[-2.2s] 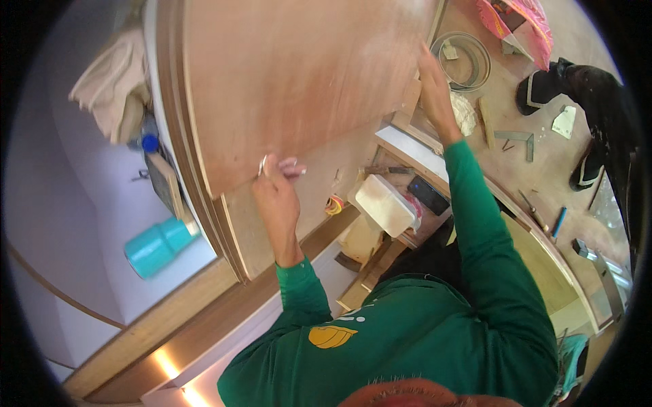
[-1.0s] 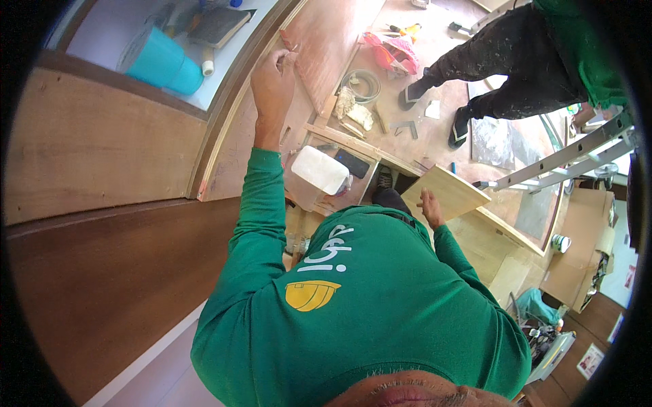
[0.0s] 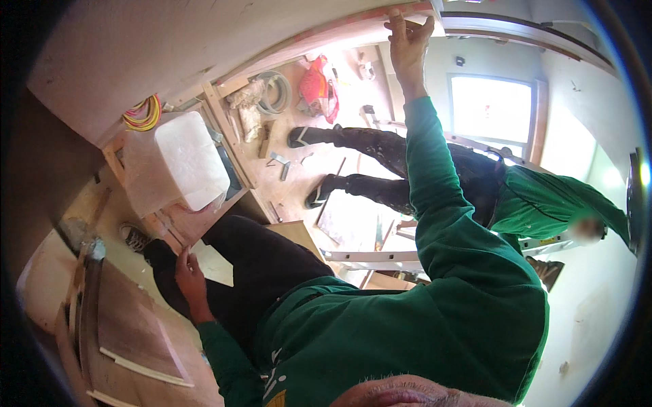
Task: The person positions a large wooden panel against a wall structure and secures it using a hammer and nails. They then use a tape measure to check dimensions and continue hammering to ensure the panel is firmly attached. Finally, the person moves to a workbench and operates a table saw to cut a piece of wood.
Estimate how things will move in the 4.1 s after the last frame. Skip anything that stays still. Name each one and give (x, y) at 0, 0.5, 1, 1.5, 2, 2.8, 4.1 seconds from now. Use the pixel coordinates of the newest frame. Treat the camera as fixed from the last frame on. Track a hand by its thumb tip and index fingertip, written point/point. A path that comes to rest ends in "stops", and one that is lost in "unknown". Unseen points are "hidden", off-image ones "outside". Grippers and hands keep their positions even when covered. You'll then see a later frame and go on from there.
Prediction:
large reddish plywood panel: (326, 39) (322, 43) (333, 38) (372, 52) (321, 32) (392, 55) (383, 84)
wooden hand plane: (265, 140) (265, 140) (265, 140) (265, 140) (265, 140) (403, 112) hidden
left hand: (193, 255)/(189, 249) (193, 252)/(185, 244) (214, 244)/(206, 237) (380, 72)/(395, 33) (353, 35)/(343, 16) (384, 72)/(407, 56) (387, 105)/(416, 90)
right hand: (392, 14)/(429, 17) (404, 13)/(442, 19) (396, 20)/(432, 22) (399, 55)/(434, 54) (338, 115)/(344, 117) (396, 109)/(390, 109) (414, 88)/(425, 81)

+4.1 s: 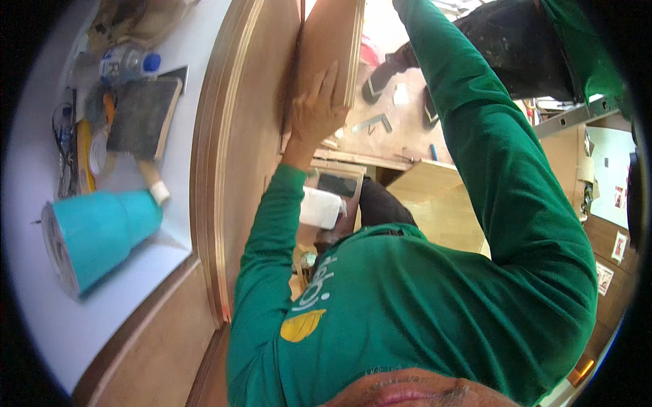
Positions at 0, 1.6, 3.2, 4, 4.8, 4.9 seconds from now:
large reddish plywood panel: (328, 56) (333, 32) (306, 24) (299, 34) (290, 62) (297, 64)
wooden hand plane: hidden hidden outside hidden (295, 27) (305, 35)
left hand: (341, 100)/(337, 62) (335, 100)/(323, 64) (309, 89)/(294, 61) (311, 104)/(291, 76) (295, 90)/(281, 66) (309, 88)/(293, 63)
right hand: outside outside (295, 17)/(310, 3) outside (293, 26)/(300, 19) (302, 49)/(310, 41)

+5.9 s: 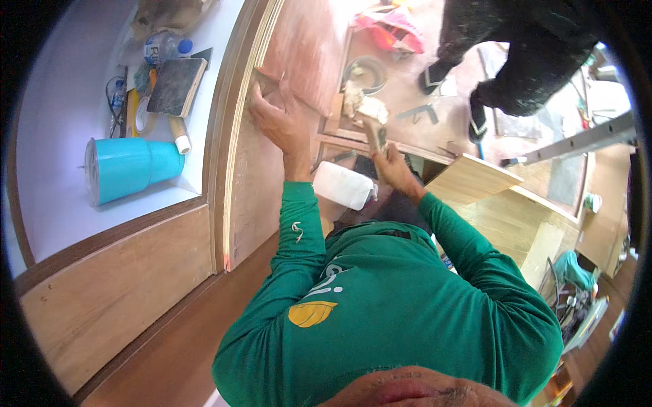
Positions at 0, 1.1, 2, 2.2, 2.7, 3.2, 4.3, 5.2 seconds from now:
large reddish plywood panel: (306, 51) (323, 62) (335, 51) (344, 46) (313, 30) (320, 38) (313, 61) (342, 59)
wooden hand plane: (376, 136) (295, 78) (325, 51) (334, 35) outside (430, 146) (392, 191) (400, 190)
left hand: (282, 81)/(257, 81) (328, 65)/(325, 78) (344, 71)/(332, 71) (341, 79)/(330, 75) (279, 77)/(258, 66) (289, 75)/(262, 56) (317, 84)/(312, 52) (244, 91)/(221, 52)
right hand: (371, 153)/(379, 150) (317, 50)/(290, 43) (347, 31)/(318, 35) (343, 26)/(315, 32) outside (433, 157)/(426, 153) (395, 185)/(386, 191) (404, 186)/(395, 191)

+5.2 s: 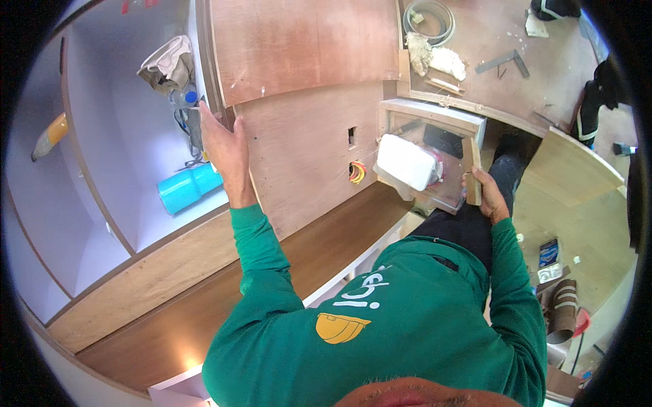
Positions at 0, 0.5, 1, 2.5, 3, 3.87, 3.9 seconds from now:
large reddish plywood panel: (306, 43) (306, 43) (306, 43) outside outside outside outside
wooden hand plane: (472, 171) (473, 173) (474, 173) (479, 166) (491, 155) (501, 166) (505, 169)
left hand: (239, 118)/(202, 103) (192, 126)/(165, 120) (272, 110)/(260, 110) outside outside (414, 124)/(394, 102) (413, 135)/(398, 117)
right hand: (474, 167)/(467, 170) (477, 168)/(467, 170) (477, 167)/(468, 171) (483, 159)/(474, 162) (495, 152)/(485, 156) (504, 161)/(495, 167) (507, 164)/(498, 170)

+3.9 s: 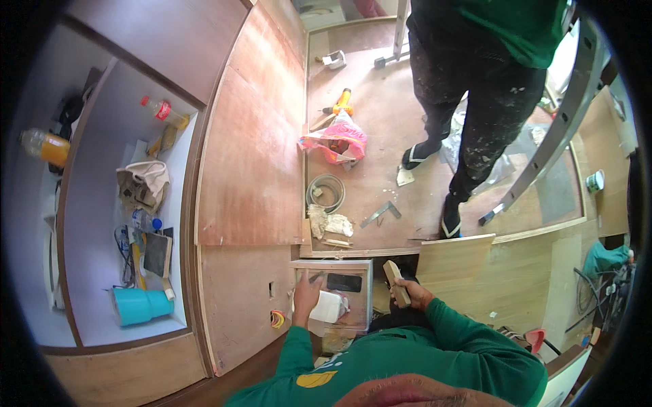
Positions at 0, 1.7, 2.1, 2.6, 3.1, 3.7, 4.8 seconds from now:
wooden hand plane: (396, 283) (399, 287) (408, 303) (402, 286) (376, 293) (287, 354) (360, 348)
right hand: (397, 279)/(392, 286) (402, 281)/(401, 283) (410, 289)/(405, 292) (400, 282)/(399, 284) (379, 290)/(380, 291) (306, 345)/(305, 329) (373, 332)/(374, 331)

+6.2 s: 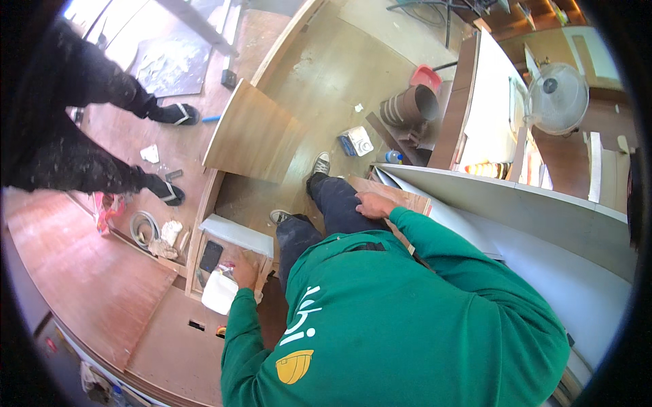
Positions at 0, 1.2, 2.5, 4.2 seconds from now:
left hand: (257, 264)/(237, 248) (250, 246)/(230, 240) (292, 38)/(289, 37) (499, 11)/(500, 15)
right hand: (358, 210)/(357, 198) (359, 182)/(359, 179) (403, 67)/(401, 73) (472, 40)/(464, 40)

